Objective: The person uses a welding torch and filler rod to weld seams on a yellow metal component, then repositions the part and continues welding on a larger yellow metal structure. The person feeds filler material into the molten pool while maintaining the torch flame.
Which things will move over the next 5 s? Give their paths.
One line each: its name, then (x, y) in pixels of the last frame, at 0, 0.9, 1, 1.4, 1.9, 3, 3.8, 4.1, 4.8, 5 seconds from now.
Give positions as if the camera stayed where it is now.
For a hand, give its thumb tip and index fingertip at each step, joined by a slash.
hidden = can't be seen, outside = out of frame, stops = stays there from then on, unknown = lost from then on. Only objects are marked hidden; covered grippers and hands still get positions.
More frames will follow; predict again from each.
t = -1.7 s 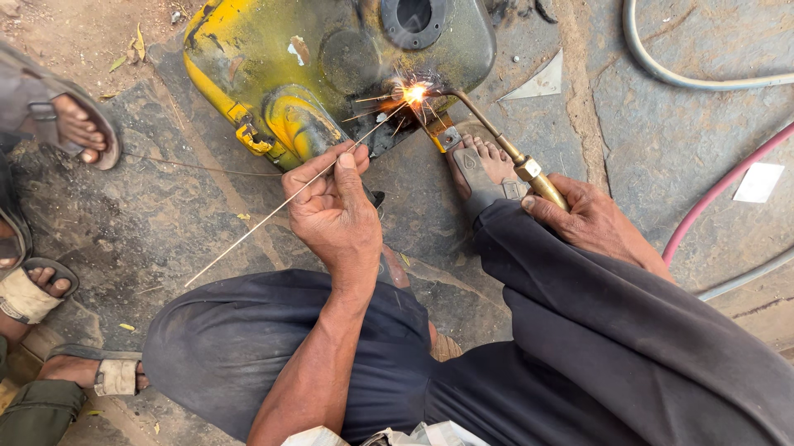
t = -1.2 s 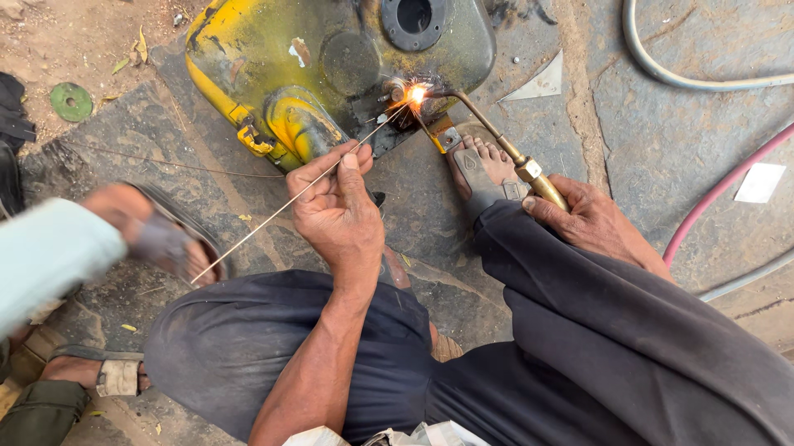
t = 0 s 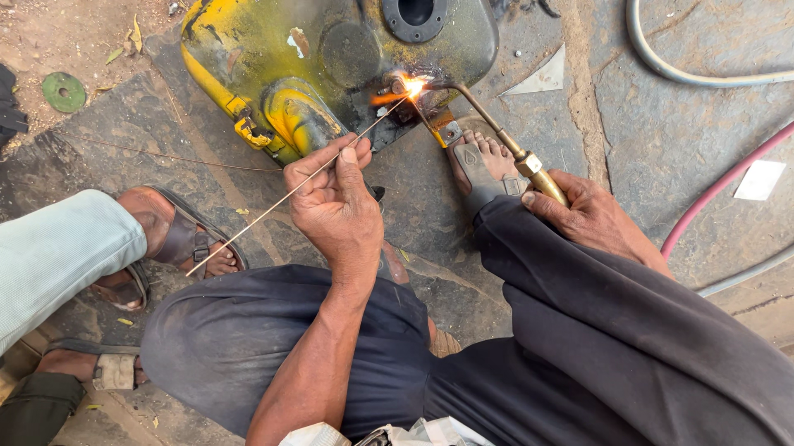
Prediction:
brass gas welding torch: (527, 162) (527, 163) (525, 162) (526, 165) (524, 165) (536, 164) (524, 164) (521, 164) (542, 142) (538, 138)
thin copper filler rod: (296, 187) (296, 189) (294, 189) (293, 192) (295, 189) (295, 189) (274, 182) (272, 184) (257, 175) (255, 170)
left hand: (351, 151)/(336, 147) (352, 152)/(335, 147) (349, 151)/(335, 149) (351, 150)/(335, 149) (351, 151)/(336, 148) (352, 151)/(338, 144) (319, 157)/(301, 152) (317, 159)/(299, 153) (311, 150)/(296, 145) (306, 147)/(291, 139)
right hand: (526, 199)/(528, 207) (526, 198)/(526, 204) (526, 198)/(527, 202) (524, 199)/(528, 209) (523, 201)/(526, 207) (534, 199)/(531, 203) (523, 198)/(530, 204) (522, 199)/(527, 206) (550, 176)/(559, 193) (543, 172)/(553, 191)

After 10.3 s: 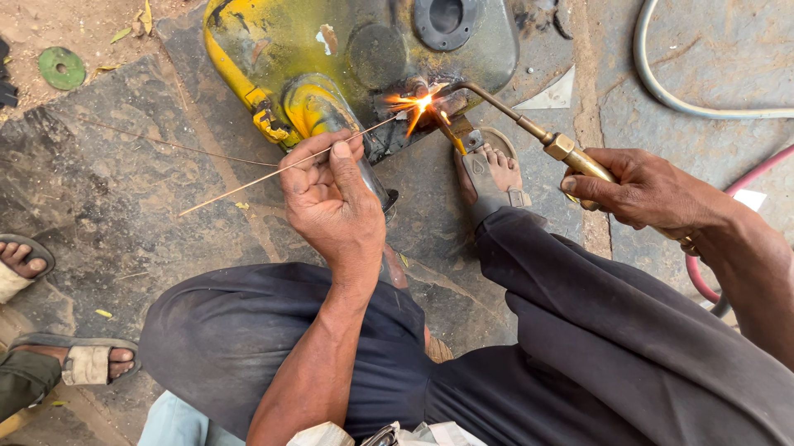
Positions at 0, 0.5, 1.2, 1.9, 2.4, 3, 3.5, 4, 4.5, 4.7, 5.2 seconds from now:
brass gas welding torch: (558, 147) (556, 147) (555, 150) (554, 153) (552, 153) (550, 155) (547, 157) (548, 162) (544, 160) stops
left hand: (344, 145)/(331, 134) (345, 146)/(332, 135) (347, 144)/(334, 137) (352, 147)/(339, 137) (350, 146)/(337, 139) (351, 147)/(337, 138) (352, 148)/(339, 138) (343, 153)/(329, 145) stops
right hand: (561, 180)/(575, 203) (560, 180)/(574, 203) (556, 183)/(568, 203) (556, 189)/(569, 206) (554, 189)/(564, 205) (554, 191)/(560, 206) (552, 194)/(554, 204) (551, 199)/(553, 200) (548, 194)/(549, 194) stops

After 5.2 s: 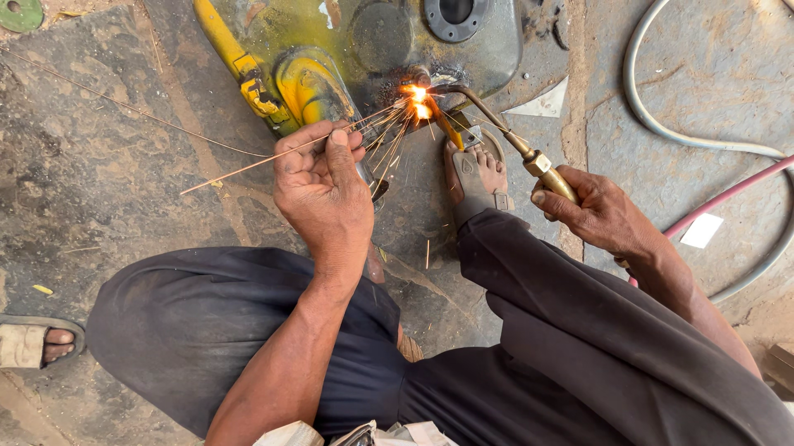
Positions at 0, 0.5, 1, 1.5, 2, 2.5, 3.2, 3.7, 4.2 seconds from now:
left hand: (342, 134)/(327, 124) (344, 134)/(332, 125) (330, 136)/(311, 129) (339, 136)/(322, 130) (342, 136)/(324, 130) stops

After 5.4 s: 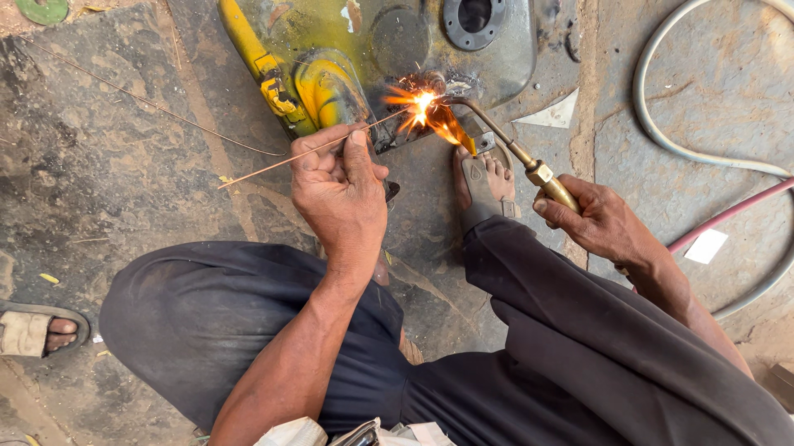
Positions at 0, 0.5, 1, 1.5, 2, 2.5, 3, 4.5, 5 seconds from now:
thin copper filler rod: (314, 149) (316, 150) (315, 151) (317, 150) (319, 151) (318, 151) (317, 151) (347, 185) (348, 181)
left hand: (360, 134)/(343, 128) (364, 136)/(347, 130) (363, 136)/(345, 133) (364, 138)/(347, 132) (364, 136)/(349, 132) (363, 137)/(348, 133) (363, 136)/(347, 132) (361, 186)/(357, 184) (359, 186)/(353, 184)

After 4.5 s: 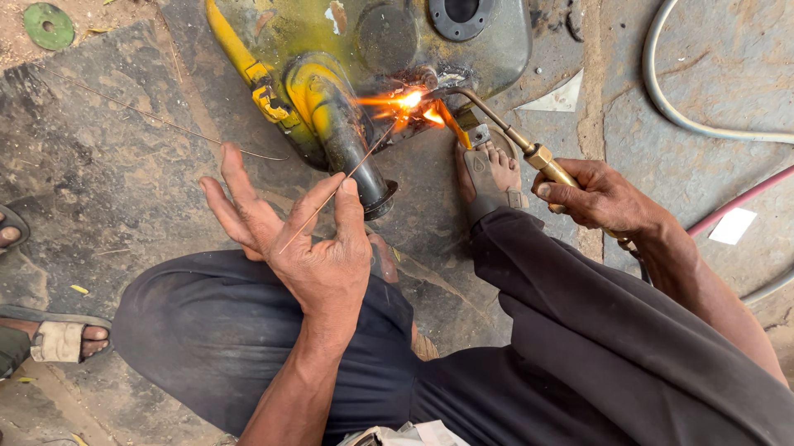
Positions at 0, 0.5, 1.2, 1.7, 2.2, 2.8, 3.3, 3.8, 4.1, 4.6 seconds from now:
brass gas welding torch: (538, 157) (537, 157) (536, 157) (538, 155) (538, 154) (539, 151) (539, 154) (538, 151) (536, 151) (658, 145)
thin copper filler rod: (337, 187) (338, 184) (334, 184) (333, 185) (340, 181) (342, 178) (344, 178) (331, 183) (321, 183) hidden
left hand: (352, 187)/(347, 186) (350, 187)/(344, 186) (346, 189)/(341, 185) (348, 188)/(342, 182) (355, 185)/(347, 179) (356, 183)/(349, 178) (358, 184)/(351, 178) (346, 186)/(338, 175) (328, 185)/(318, 175) (370, 242)/(374, 228)
right hand: (544, 191)/(537, 195) (543, 190)/(538, 195) (541, 190)/(541, 201) (545, 189)/(537, 194) (545, 189)/(542, 197) (546, 186)/(541, 193) (547, 187)/(541, 194) (546, 185)/(544, 194) (544, 185)/(544, 196) (629, 186)/(612, 180)

